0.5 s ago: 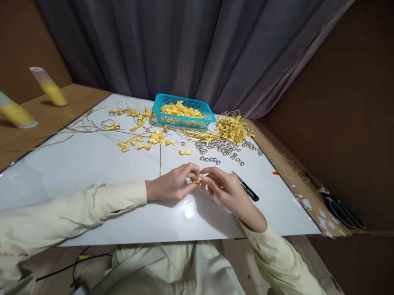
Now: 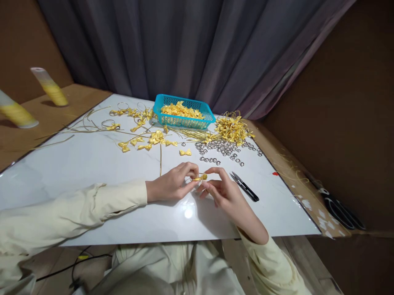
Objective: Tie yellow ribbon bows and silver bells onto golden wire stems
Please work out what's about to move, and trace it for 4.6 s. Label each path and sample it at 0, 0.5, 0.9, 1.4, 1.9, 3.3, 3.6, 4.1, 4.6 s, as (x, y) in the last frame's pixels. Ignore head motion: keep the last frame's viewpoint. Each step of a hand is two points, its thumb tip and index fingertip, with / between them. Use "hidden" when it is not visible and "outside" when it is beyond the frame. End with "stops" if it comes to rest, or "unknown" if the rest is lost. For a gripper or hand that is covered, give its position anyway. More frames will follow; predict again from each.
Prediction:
needle with thin thread: (203, 184) (204, 191) (202, 189) (203, 191) (205, 189) (204, 188) (218, 180) (254, 175) (305, 180)
right hand: (204, 182)/(205, 176) (203, 183)/(199, 181) (199, 185)/(197, 187) (200, 185)/(197, 188) (204, 186)/(204, 198) (205, 186)/(205, 190) (220, 182)/(219, 186) (263, 184)/(257, 178) (310, 182)/(312, 182)

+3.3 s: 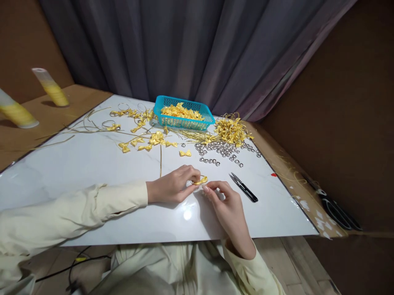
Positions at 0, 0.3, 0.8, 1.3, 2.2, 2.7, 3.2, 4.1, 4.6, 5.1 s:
needle with thin thread: (204, 188) (218, 180) (253, 176) (303, 180) (211, 176) (206, 174) hidden hidden (208, 185) (209, 189)
left hand: (197, 185)/(199, 183) (197, 185)/(198, 183) (196, 182)/(198, 180) (195, 178)/(197, 175) (196, 183)/(199, 183) stops
right hand: (205, 186)/(205, 190) (219, 182)/(218, 187) (262, 184)/(256, 179) (307, 182)/(309, 183) (213, 176)/(216, 189) (209, 173)/(214, 185) (206, 175)/(207, 183) (204, 179)/(207, 186) (206, 179)/(204, 183) (202, 184)/(202, 190)

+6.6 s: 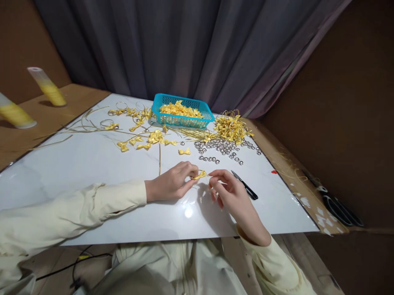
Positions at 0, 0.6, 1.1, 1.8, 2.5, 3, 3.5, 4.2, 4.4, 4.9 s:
needle with thin thread: (209, 187) (205, 185) (202, 184) (203, 183) (204, 182) (203, 180) (201, 183) (204, 186) stops
left hand: (196, 180)/(197, 178) (196, 180)/(198, 178) (197, 181)/(207, 172) (198, 183)/(208, 176) (197, 181)/(207, 175) (197, 181)/(208, 175) (197, 181)/(205, 176) stops
right hand: (210, 179)/(209, 177) (212, 178)/(208, 176) (202, 185)/(200, 187) (203, 183)/(199, 184) (204, 182)/(203, 185) (207, 179)/(203, 177) (200, 183)/(200, 186) (204, 184)/(205, 192) stops

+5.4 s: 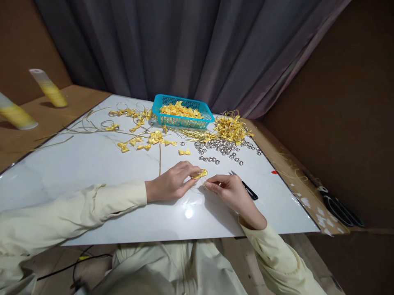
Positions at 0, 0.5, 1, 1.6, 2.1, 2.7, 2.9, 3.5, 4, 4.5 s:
needle with thin thread: (205, 184) (202, 184) (200, 183) (200, 184) (206, 181) (241, 173) (273, 172) (299, 181) (222, 186) (256, 202)
right hand: (207, 183)/(204, 189) (210, 181)/(209, 176) (202, 183)/(205, 187) (200, 184)/(201, 184) (210, 183)/(203, 186) (251, 174)/(246, 172) (281, 174)/(279, 170) (309, 178)/(306, 176) (225, 187)/(226, 196) (256, 192)/(259, 200)

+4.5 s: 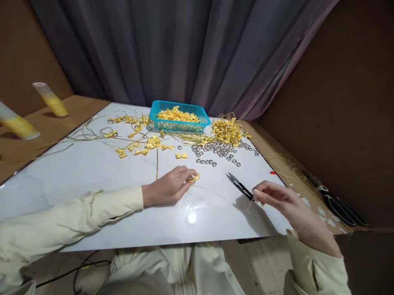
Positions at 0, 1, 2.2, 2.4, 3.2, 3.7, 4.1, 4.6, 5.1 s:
needle with thin thread: (251, 202) (212, 172) (202, 170) (201, 171) (201, 170) (197, 174) (205, 168) (202, 176) (198, 183)
right hand: (251, 192)/(255, 200) (208, 181)/(217, 173) (204, 178)/(207, 167) (204, 178)/(207, 166) (204, 178)/(206, 166) (200, 182)/(199, 172) (205, 174)/(204, 168) (199, 185)/(196, 191) (198, 184)/(201, 193)

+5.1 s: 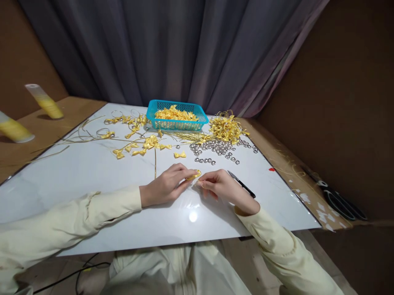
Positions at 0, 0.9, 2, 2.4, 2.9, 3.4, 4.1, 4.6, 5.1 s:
needle with thin thread: (197, 182) (203, 186) (276, 169) (238, 172) (199, 175) hidden hidden hidden hidden
right hand: (197, 184)/(200, 192) (212, 190)/(208, 196) (284, 167)/(276, 171) (236, 187)/(242, 201) (206, 179)/(206, 188) (200, 175)/(205, 183) (199, 174)/(206, 183) (197, 175)/(205, 184) (196, 179)/(202, 186)

